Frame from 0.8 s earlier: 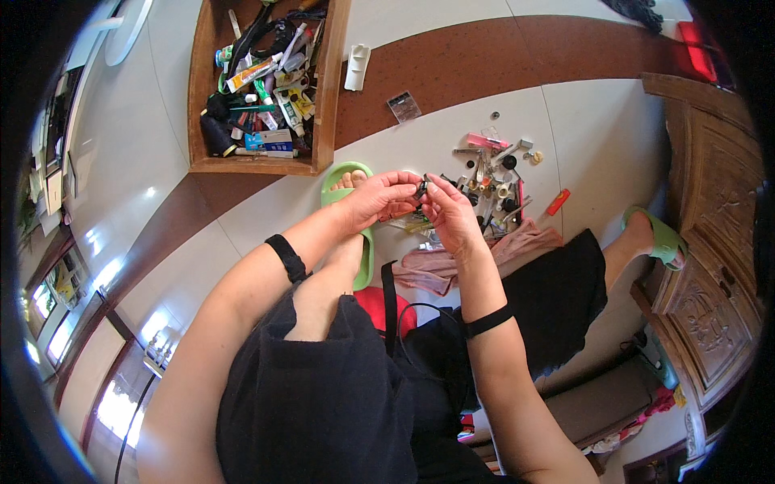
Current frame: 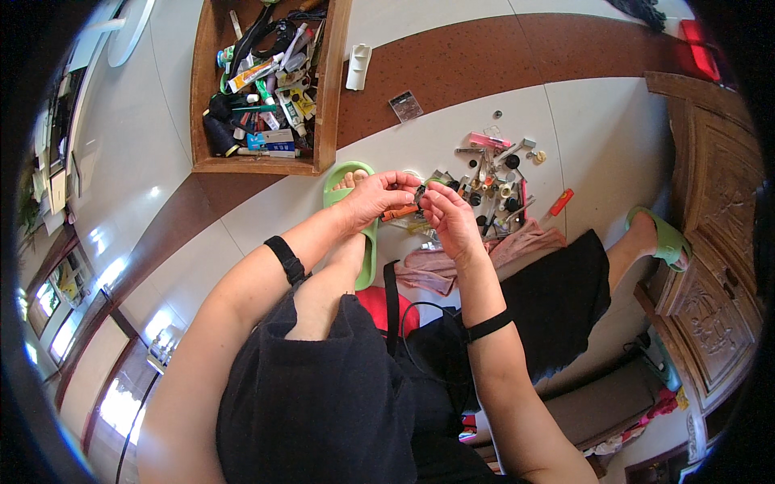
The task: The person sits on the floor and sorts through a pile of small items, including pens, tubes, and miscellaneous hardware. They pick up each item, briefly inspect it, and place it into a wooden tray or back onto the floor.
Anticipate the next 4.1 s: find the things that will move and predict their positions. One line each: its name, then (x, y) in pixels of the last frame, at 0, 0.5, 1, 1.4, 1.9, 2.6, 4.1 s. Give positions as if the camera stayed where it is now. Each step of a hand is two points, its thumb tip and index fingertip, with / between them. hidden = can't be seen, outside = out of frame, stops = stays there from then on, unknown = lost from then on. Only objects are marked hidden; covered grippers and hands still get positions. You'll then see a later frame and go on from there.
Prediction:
small black clip-like part: (419, 194) (384, 202) (389, 198) (386, 199) (389, 197) (390, 197) hidden
tiny thin metal piece: hidden (451, 183) (444, 171) (437, 173) (445, 183) (447, 175) (481, 237)
left hand: (412, 195)/(419, 185) (399, 186)/(405, 191) (401, 182)/(408, 190) (400, 183)/(407, 190) (399, 181)/(409, 189) (399, 180)/(410, 187) (346, 213)/(361, 212)
right hand: (435, 193)/(431, 185) (452, 187)/(453, 183) (447, 179)/(450, 169) (443, 174)/(445, 169) (448, 185)/(452, 181) (453, 178)/(455, 176) (485, 239)/(487, 232)

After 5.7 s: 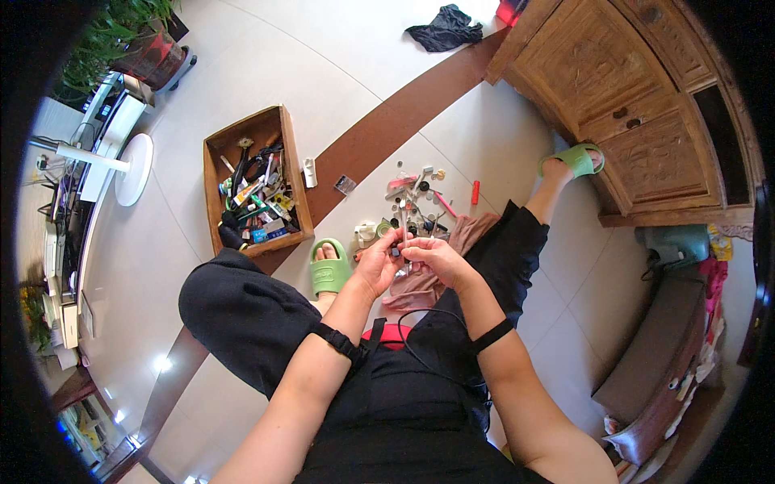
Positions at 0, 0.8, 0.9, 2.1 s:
small black clip-like part: (395, 250) (354, 252) (344, 250) hidden
tiny thin metal piece: (403, 246) (384, 239) (387, 238) (412, 246)
left hand: (391, 233)/(402, 231) (347, 228)/(355, 229) (335, 226)/(343, 226) (361, 239)/(367, 238)
right hand: (407, 250)/(401, 248) (389, 244)/(386, 236) (392, 241)/(390, 235) (414, 250)/(418, 245)

